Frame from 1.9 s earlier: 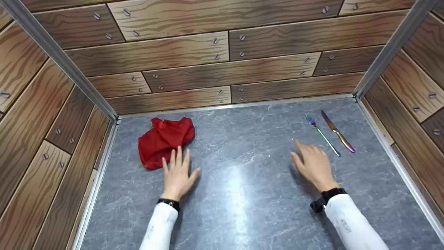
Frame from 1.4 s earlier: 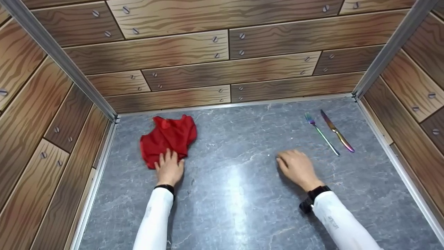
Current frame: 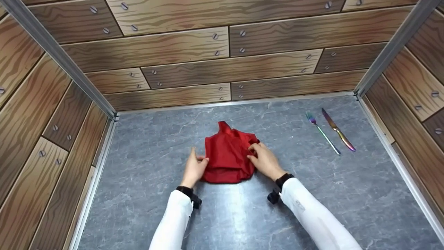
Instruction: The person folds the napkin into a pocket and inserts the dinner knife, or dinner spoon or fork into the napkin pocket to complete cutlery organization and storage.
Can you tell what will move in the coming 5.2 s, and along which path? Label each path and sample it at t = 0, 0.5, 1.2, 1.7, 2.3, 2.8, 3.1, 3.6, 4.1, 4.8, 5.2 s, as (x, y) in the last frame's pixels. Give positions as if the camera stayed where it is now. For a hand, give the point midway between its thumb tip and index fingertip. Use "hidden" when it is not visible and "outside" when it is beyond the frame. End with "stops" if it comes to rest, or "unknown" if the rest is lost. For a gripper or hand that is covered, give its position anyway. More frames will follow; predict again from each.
red satin napkin: (229, 155) (227, 155) (235, 149) (234, 149) (240, 143) (247, 144) (247, 147) (247, 152) (242, 154) stops
left hand: (208, 155) (211, 156) (250, 165) (256, 179) (229, 170) (231, 171) (245, 179) (247, 169) (217, 156) (226, 151) (214, 151)
right hand: (254, 156) (260, 155) (260, 142) (255, 165) (280, 138) (296, 133) (299, 132) (298, 131) (284, 152) (276, 151) (283, 149)

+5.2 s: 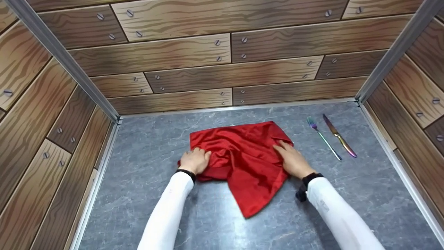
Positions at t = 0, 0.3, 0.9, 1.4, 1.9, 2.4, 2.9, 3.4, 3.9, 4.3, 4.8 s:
left hand: (215, 155) (211, 157) (214, 161) (212, 165) (214, 168) (216, 176) (219, 159) (219, 156) (217, 150) (217, 152) (215, 175)
right hand: (284, 154) (291, 149) (286, 151) (283, 164) (287, 167) (291, 172) (284, 152) (280, 150) (280, 140) (279, 143) (288, 171)

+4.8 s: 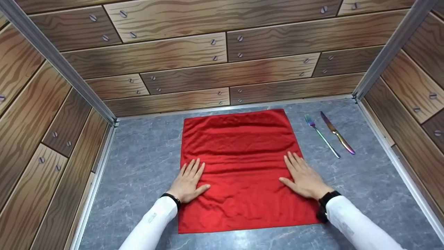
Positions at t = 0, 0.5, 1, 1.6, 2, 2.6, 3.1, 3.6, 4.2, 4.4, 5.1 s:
left hand: (214, 176) (213, 194) (213, 189) (203, 149) (202, 149) (193, 137) (199, 138) (199, 137) (202, 134) (202, 132) (204, 128)
right hand: (287, 169) (291, 185) (293, 179) (281, 136) (283, 138) (290, 125) (283, 126) (286, 125) (283, 123) (283, 124) (282, 117)

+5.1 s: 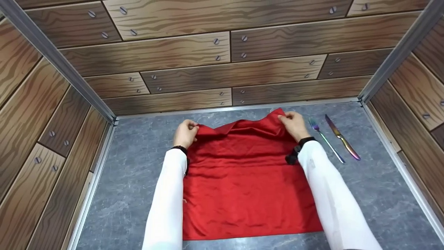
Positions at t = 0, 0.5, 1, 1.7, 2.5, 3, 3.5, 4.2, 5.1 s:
red satin napkin: (244, 174) (245, 170) (244, 169) (243, 158) (243, 162) (245, 166) (245, 173) (246, 176) (246, 177)
left hand: (205, 130) (196, 122) (192, 119) (187, 112) (185, 135) (187, 157) (188, 183) (193, 203) (193, 209)
right hand: (285, 120) (297, 113) (298, 110) (299, 107) (306, 123) (313, 144) (316, 174) (314, 198) (315, 207)

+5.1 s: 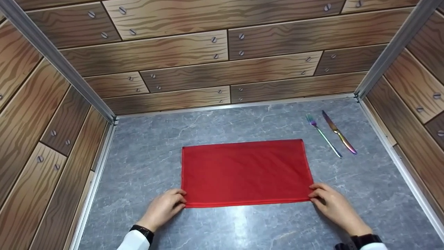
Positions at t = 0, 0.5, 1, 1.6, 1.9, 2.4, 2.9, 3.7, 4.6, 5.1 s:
red satin napkin: (246, 173) (246, 173) (246, 172) (247, 172) (246, 171) (244, 164) stops
left hand: (194, 205) (195, 205) (195, 205) (194, 207) (194, 206) (191, 198) (196, 197) (240, 149) (233, 149) (214, 149)
right hand: (313, 200) (314, 200) (314, 198) (315, 198) (315, 196) (311, 187) (310, 188) (249, 149) stops

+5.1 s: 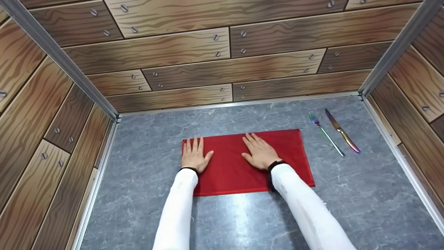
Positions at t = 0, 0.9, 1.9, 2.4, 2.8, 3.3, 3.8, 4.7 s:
right hand: (249, 148) (242, 146) (281, 140) stops

